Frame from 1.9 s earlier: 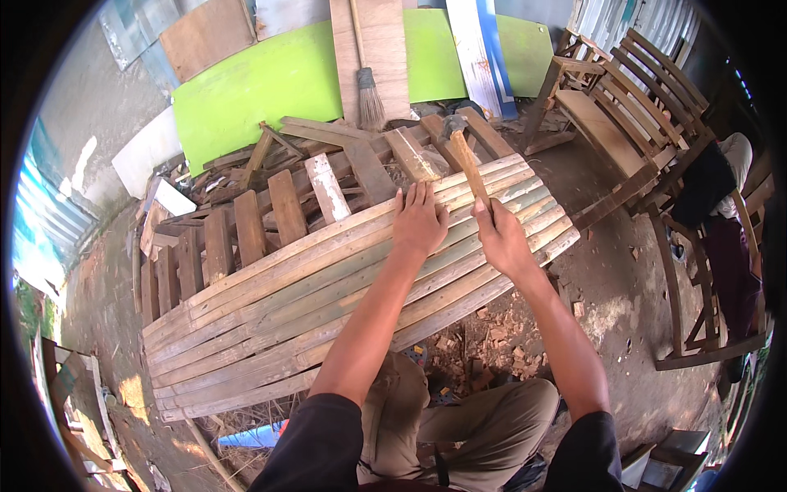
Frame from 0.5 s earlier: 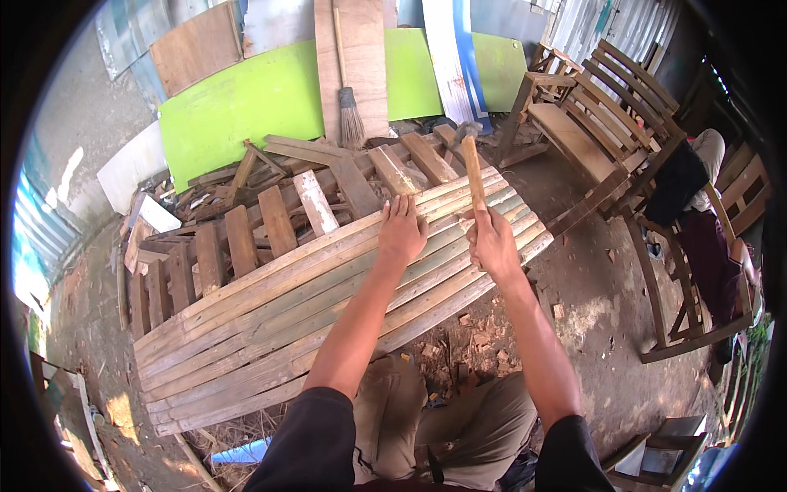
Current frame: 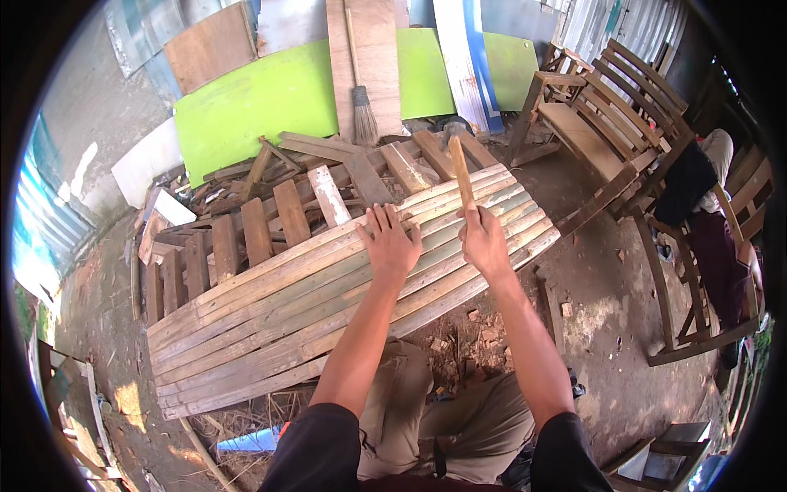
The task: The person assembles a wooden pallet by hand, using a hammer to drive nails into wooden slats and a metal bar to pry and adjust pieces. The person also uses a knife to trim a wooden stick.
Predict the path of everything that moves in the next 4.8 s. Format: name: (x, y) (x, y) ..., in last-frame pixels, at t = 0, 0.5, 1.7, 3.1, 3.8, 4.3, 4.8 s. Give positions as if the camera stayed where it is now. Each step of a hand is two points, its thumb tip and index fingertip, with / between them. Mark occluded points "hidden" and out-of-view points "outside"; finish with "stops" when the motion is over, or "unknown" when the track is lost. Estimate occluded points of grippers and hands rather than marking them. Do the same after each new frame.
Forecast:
claw hammer with wooden handle: (462, 173) (454, 194) (478, 139) (506, 135) (459, 210) (491, 178) (536, 145)
right hand: (470, 203)/(461, 217) (462, 216)/(456, 233) (488, 179)/(469, 204) (501, 182)/(478, 205) (473, 227)/(465, 251) (479, 218)/(469, 244) (513, 196)/(488, 212)

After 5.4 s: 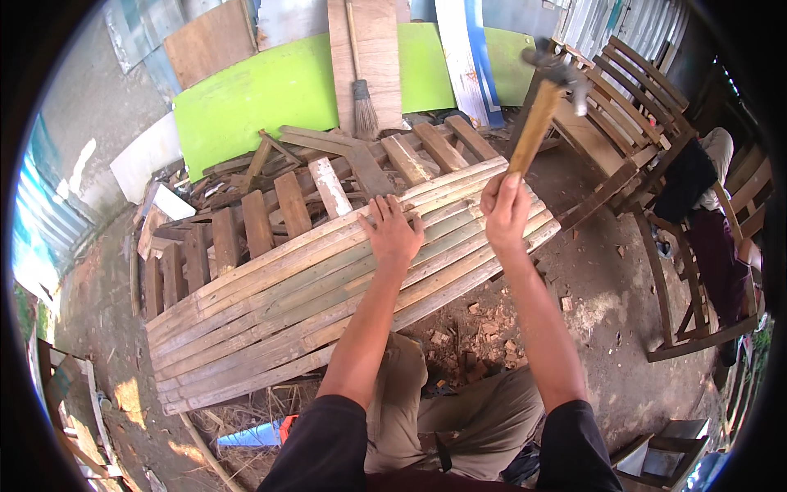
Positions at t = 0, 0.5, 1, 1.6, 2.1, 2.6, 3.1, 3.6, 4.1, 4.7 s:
claw hammer with wooden handle: (535, 125) (541, 78) (557, 78) (518, 89) (485, 84) (496, 119) (459, 139) (450, 184) (440, 192) (437, 187)
right hand: (512, 175)/(492, 193) (535, 140)/(501, 175) (548, 136)/(518, 160) (511, 150)/(489, 187) (495, 142)/(474, 177) (499, 168)/(479, 202) (466, 191)/(462, 216) (467, 214)/(469, 242) (454, 220)/(455, 249) (447, 216)/(453, 243)

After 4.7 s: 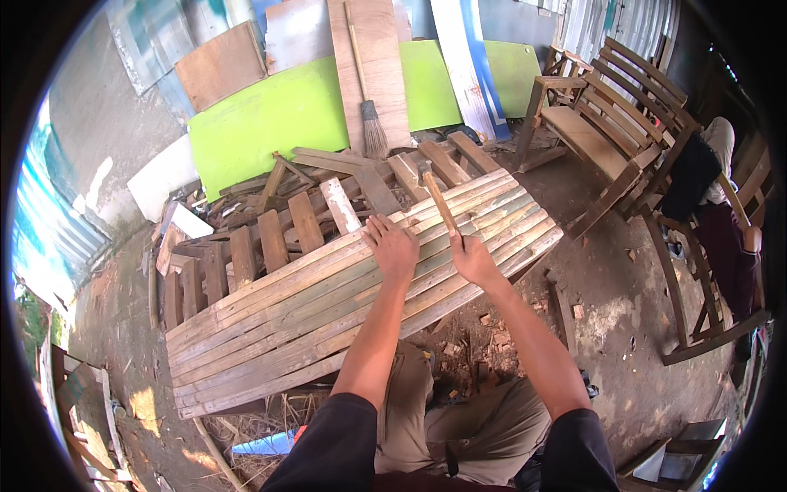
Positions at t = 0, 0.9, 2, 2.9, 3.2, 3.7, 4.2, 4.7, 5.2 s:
claw hammer with wooden handle: (440, 203) (520, 325) hidden hidden hidden hidden hidden hidden hidden
long knife with wooden handle: hidden hidden outside (325, 468) (316, 485) (228, 467) (363, 343) (411, 252) (409, 248)
left hand: (403, 230)/(380, 217) (389, 207)/(386, 206) (349, 374)/(346, 372) (354, 452)/(363, 457) (334, 478)/(346, 483) outside (335, 405)/(334, 397) (310, 341)/(290, 325) (309, 343)/(291, 327)
right hand: (450, 229)/(458, 255) (515, 353)/(499, 372) (458, 354)/(461, 350) outside/(320, 490) outside/(313, 489) outside/(273, 482) (399, 354)/(412, 344) (457, 267)/(458, 245) (447, 261)/(450, 242)

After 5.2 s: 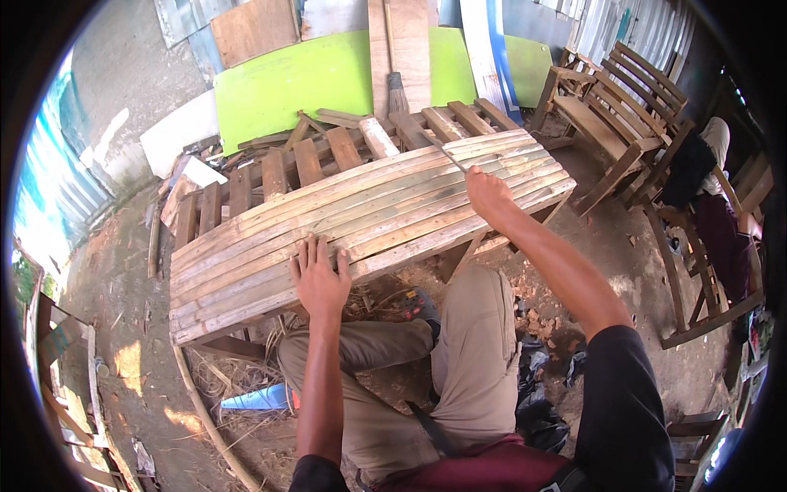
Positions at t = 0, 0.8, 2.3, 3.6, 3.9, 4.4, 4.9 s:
long knife with wooden handle: (453, 160) (457, 158) (437, 171) (450, 163) (443, 170) (442, 159) (437, 177)
left hand: (340, 252)/(321, 237) (353, 223)/(333, 208) (425, 163)/(417, 162) (431, 160)/(403, 159) (432, 162)/(402, 158) (423, 150)/(402, 157) (427, 156)/(401, 159)
right hand: (478, 189)/(481, 174) (459, 162)/(454, 176) (448, 224)/(448, 187) (448, 189)/(459, 183) (447, 207)/(458, 189) (444, 192)/(453, 172) (445, 217)/(452, 191)

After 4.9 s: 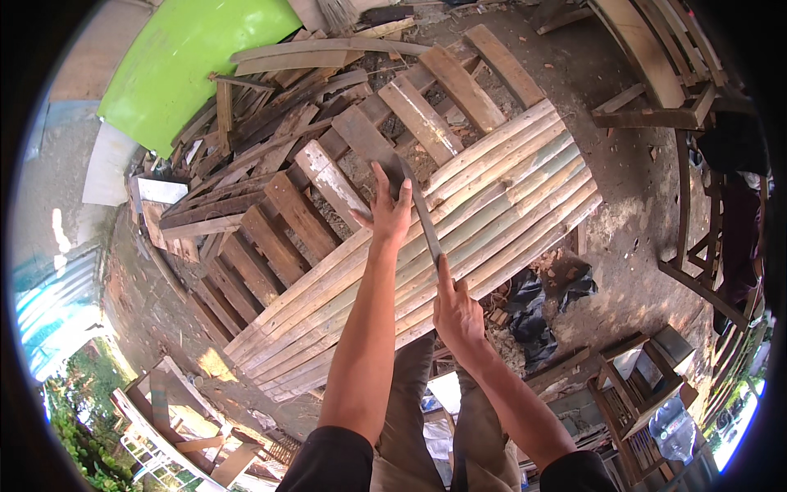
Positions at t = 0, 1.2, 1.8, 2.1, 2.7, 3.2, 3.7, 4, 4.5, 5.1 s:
long knife with wooden handle: (428, 229) (459, 230) (446, 234) (443, 233) (442, 224) (432, 223) (420, 190) (455, 203) (451, 258) (446, 233)
left hand: (409, 179)/(373, 164) (412, 177)/(411, 172) (376, 202)/(360, 191) (378, 207)/(361, 192) (379, 208)/(362, 192) (415, 193)/(371, 177) (406, 153)/(364, 167) (407, 167)/(367, 169) (440, 192)/(365, 172) (428, 176)/(366, 176)
right hand: (442, 297)/(448, 256) (455, 300)/(476, 271) (454, 286)/(456, 274) (450, 280)/(448, 277) (445, 275)/(454, 259) (449, 297)/(445, 250) (441, 253)/(437, 207) (456, 242)/(460, 236) (458, 294)/(455, 301) (454, 275)/(447, 291)

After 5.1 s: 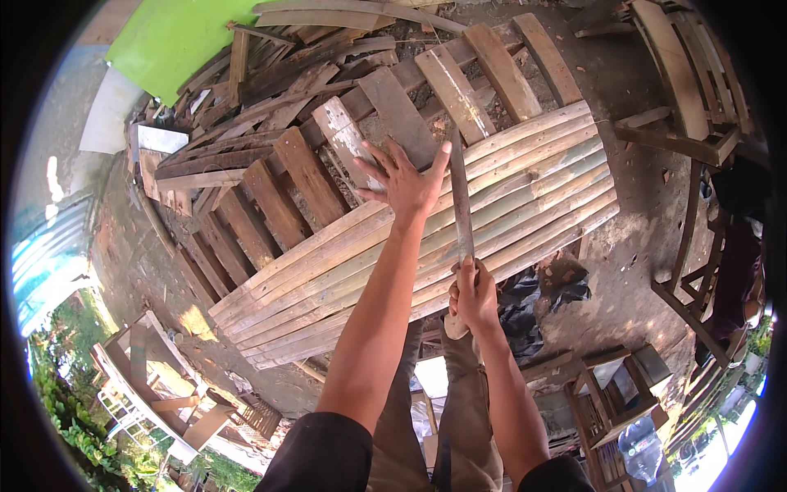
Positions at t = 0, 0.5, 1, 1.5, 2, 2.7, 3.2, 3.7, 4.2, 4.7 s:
long knife with wooden handle: (462, 215) (467, 208) (450, 219) (445, 175) (465, 210) (465, 214) (499, 248) (477, 236) (451, 218) (462, 216)
left hand: (454, 152)/(385, 143) (428, 139)/(376, 134) (445, 160)/(388, 133) (440, 144)/(388, 132) (443, 147)/(390, 135) (435, 147)/(387, 138) (426, 151)/(368, 132) (437, 158)/(389, 146) stops
right hand: (466, 260)/(454, 275) (461, 256)/(477, 243) (460, 284)/(476, 252) (447, 232)/(468, 203) (468, 245)/(459, 258) (478, 246)/(461, 271) (501, 289)/(485, 304) (481, 291)/(490, 279) (449, 260)/(468, 247) (461, 260)/(474, 250)

